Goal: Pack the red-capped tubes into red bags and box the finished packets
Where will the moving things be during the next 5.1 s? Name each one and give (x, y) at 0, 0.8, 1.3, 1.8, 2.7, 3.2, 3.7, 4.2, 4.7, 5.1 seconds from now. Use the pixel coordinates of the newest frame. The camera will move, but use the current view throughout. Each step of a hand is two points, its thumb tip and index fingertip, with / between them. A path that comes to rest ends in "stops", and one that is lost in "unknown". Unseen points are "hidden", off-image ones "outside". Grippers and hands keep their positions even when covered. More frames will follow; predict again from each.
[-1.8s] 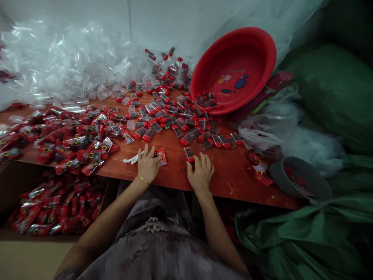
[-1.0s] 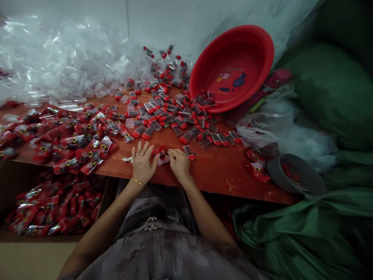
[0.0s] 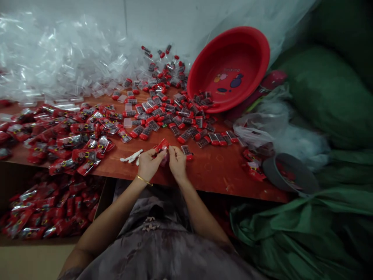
red printed bag: (163, 149) (167, 156) (165, 157) (164, 159) (165, 153) (163, 152) (159, 147) (165, 147) (160, 148) (160, 146)
red-capped tube: (186, 152) (186, 157) (186, 160) (180, 174) (172, 167) (172, 164) (168, 160) (172, 159) (169, 161) (169, 156)
left hand: (164, 151)/(165, 152) (167, 151)/(160, 158) (165, 154)/(160, 159) (166, 156)/(161, 161) (169, 159)/(169, 158) (168, 158)/(170, 159) (168, 151)/(168, 155) (170, 153)/(173, 157) (171, 153)/(170, 152) (168, 150)/(171, 152)
right hand: (170, 147)/(166, 151) (181, 150)/(174, 149) (189, 164)/(184, 156) (181, 182)/(180, 169) (171, 171)/(173, 161) (169, 167)/(173, 158) (165, 165)/(168, 156) (167, 162)/(170, 154) (163, 163)/(166, 152) (169, 163)/(167, 168)

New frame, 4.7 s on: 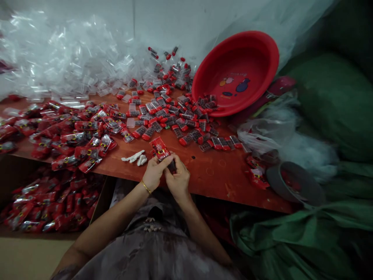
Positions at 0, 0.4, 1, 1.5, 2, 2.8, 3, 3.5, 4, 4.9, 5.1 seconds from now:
red printed bag: (161, 150) (162, 148) (152, 154) hidden hidden hidden hidden hidden hidden hidden hidden
red printed bag: hidden hidden hidden (158, 159) (162, 160) (166, 150) (167, 157) (167, 158) (170, 162) (168, 164) (171, 166)
red-capped tube: hidden hidden hidden (183, 153) (193, 158) (193, 158) (193, 158) (190, 159) (181, 178) (177, 181) (180, 180)
left hand: (173, 156)/(172, 154) (169, 152)/(173, 155) (159, 161)/(161, 162) (135, 150)/(129, 142) (162, 158)/(159, 150) (169, 155)/(166, 150) (171, 156)/(167, 159) (168, 154)/(162, 158) (171, 159)/(167, 163) (170, 161)/(170, 163) (171, 163)/(170, 162)
right hand: (164, 165)/(168, 154) (170, 165)/(168, 170) (152, 163)/(161, 165) (181, 153)/(183, 146) (173, 161)/(176, 155) (171, 152)/(170, 160) (172, 155)/(171, 165) (195, 162)/(190, 153) (185, 182)/(181, 185) (181, 180)/(178, 184) (181, 178)/(179, 183)

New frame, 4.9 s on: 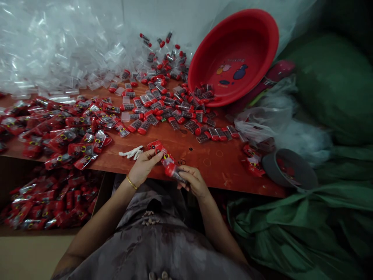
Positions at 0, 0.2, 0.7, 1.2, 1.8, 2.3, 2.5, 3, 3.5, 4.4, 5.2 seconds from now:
red printed bag: (164, 156) (167, 158) (168, 149) (164, 148) (158, 147) (116, 136) hidden hidden hidden hidden hidden
red-capped tube: (174, 173) (177, 171) (177, 163) (174, 159) (168, 157) hidden hidden hidden hidden hidden hidden
red printed bag: hidden hidden hidden hidden hidden (157, 151) (157, 151) (157, 151) (160, 151) (175, 139) (167, 146)
red-capped tube: hidden hidden hidden hidden hidden hidden (201, 136) (186, 156) (186, 159) hidden (185, 154)
left hand: (166, 153)/(166, 155) (167, 155)/(166, 154) (170, 157)/(168, 157) (171, 154)/(171, 155) (168, 149)/(170, 152) (122, 139)/(127, 142) (81, 132)/(96, 133) (140, 148)/(141, 144) (158, 149)/(159, 145) (162, 145)/(159, 139) (170, 144)/(164, 149)
right hand: (178, 172)/(175, 176) (178, 169)/(176, 174) (177, 164)/(173, 167) (174, 162)/(170, 162) (166, 162)/(166, 161) (175, 138)/(181, 132) (197, 137)/(203, 133) (183, 157)/(186, 149) (181, 156)/(181, 151) (177, 140)/(177, 151) (180, 149)/(183, 151)

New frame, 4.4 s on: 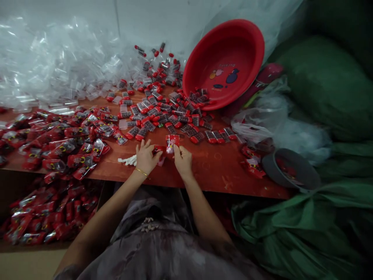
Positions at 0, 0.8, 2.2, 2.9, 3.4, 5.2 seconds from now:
red printed bag: (172, 145) (165, 152) (170, 164) (170, 160) (166, 154) (89, 169)
red-capped tube: hidden (183, 160) (175, 178) (181, 173) (176, 166) (99, 170)
left hand: (160, 151)/(157, 145) (166, 151)/(161, 156) (170, 158)/(164, 167) (177, 170)/(171, 166) (173, 161)/(171, 161) (174, 150)/(170, 155)
right hand: (174, 146)/(174, 156) (177, 154)/(180, 157) (176, 177)/(173, 181) (177, 173)/(174, 173) (173, 169)/(172, 168) (175, 156)/(170, 159)

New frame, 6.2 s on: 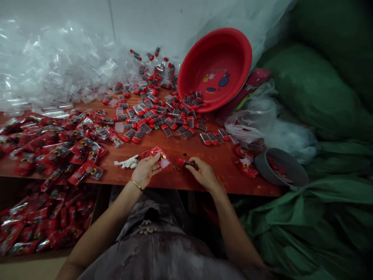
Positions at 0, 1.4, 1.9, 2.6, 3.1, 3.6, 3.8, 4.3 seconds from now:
red printed bag: (159, 157) (161, 165) (164, 164) (152, 158) (152, 161) hidden hidden hidden
red-capped tube: (186, 163) (173, 181) (177, 175) (169, 169) hidden hidden hidden hidden
red-capped tube: hidden hidden hidden hidden hidden (189, 143) (176, 155) hidden
left hand: (162, 153)/(160, 157) (164, 158)/(164, 162) (171, 166)/(168, 164) (165, 159)/(166, 162) (161, 168)/(163, 170) (89, 171)/(94, 170) (133, 165)/(129, 160) (154, 163)/(151, 155)
right hand: (187, 165)/(186, 163) (175, 181)/(175, 182) (176, 176)/(175, 176) (167, 169)/(165, 167) (158, 169)/(164, 170) (189, 150)/(189, 143) (178, 162)/(177, 153) (158, 161)/(159, 156)

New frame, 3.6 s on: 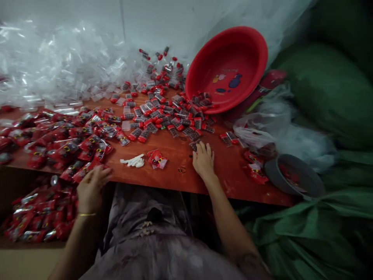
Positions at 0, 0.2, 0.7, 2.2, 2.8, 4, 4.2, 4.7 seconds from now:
red printed bag: (157, 159) (157, 159) (159, 159) (172, 147) (163, 158) (162, 163) (165, 167) (162, 160)
red-capped tube: (195, 145) (181, 156) hidden hidden (183, 163) (177, 180) (177, 178) (175, 173)
left hand: (95, 167)/(100, 166) (138, 164)/(134, 159) (159, 163)/(156, 155) (161, 148)/(160, 142) (165, 156)/(159, 162) (166, 162)/(163, 168) (167, 164)/(166, 166) (169, 166)/(167, 170)
right hand: (195, 152)/(195, 144) (183, 163)/(182, 154) (163, 162)/(164, 157) (178, 151)/(174, 161) (186, 165)/(187, 162) (177, 188)/(178, 175) (176, 185)/(178, 172) (171, 175)/(173, 167)

